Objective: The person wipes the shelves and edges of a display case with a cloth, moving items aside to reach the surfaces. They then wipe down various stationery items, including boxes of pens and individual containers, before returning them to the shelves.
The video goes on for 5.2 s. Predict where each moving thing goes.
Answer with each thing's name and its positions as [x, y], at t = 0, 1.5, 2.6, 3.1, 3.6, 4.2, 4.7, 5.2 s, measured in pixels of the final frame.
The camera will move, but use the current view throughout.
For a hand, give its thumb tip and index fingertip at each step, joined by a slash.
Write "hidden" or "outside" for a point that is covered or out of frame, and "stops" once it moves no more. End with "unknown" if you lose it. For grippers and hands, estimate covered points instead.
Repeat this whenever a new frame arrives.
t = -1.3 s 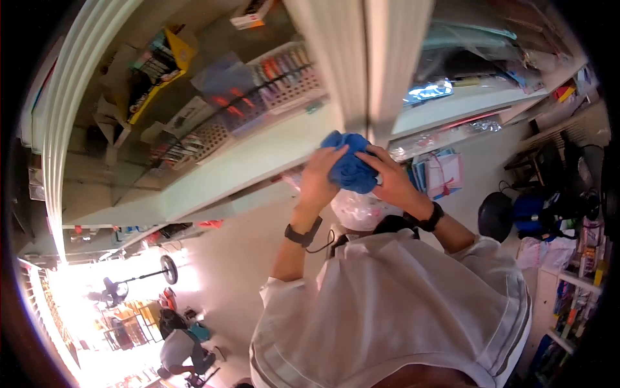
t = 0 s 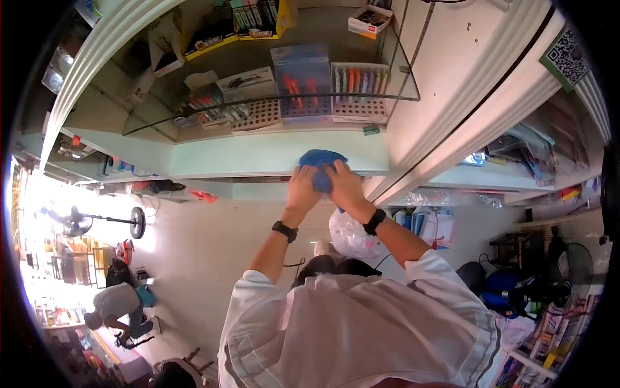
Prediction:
blue cleaning cloth: [322, 168] [209, 164] [198, 164] [200, 158] [253, 167] [293, 153] [348, 162] [293, 159]
left hand: [316, 187]/[317, 171] [206, 169]/[206, 156] [195, 172]/[194, 160] [197, 148]/[197, 139] [248, 172]/[252, 160] [289, 144]/[291, 130] [338, 168]/[348, 156] [282, 169]/[289, 152]
right hand: [329, 186]/[325, 165] [213, 168]/[212, 162] [205, 172]/[201, 160] [207, 150]/[203, 141] [258, 179]/[258, 166] [300, 150]/[302, 141] [351, 178]/[357, 159] [296, 174]/[298, 158]

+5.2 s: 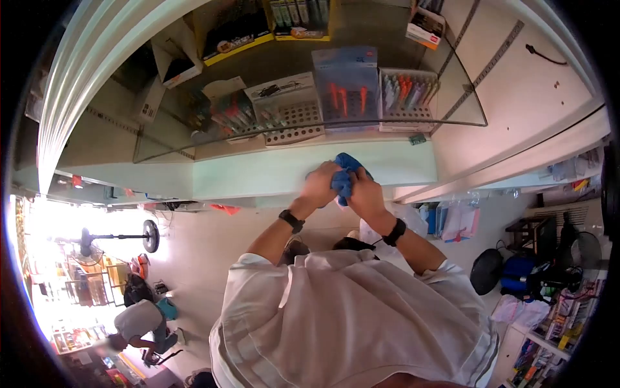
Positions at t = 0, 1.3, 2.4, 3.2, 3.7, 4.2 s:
blue cleaning cloth: [344, 176] [146, 211] [157, 174] [263, 126] [309, 113] [223, 224]
left hand: [332, 187]/[339, 168] [148, 211]/[140, 206] [161, 165]/[150, 158] [243, 121]/[244, 92] [293, 112]/[302, 86] [221, 223]/[221, 203]
right hand: [348, 192]/[350, 175] [156, 221]/[140, 200] [169, 177]/[145, 159] [269, 114]/[277, 91] [325, 115]/[339, 101] [217, 227]/[222, 215]

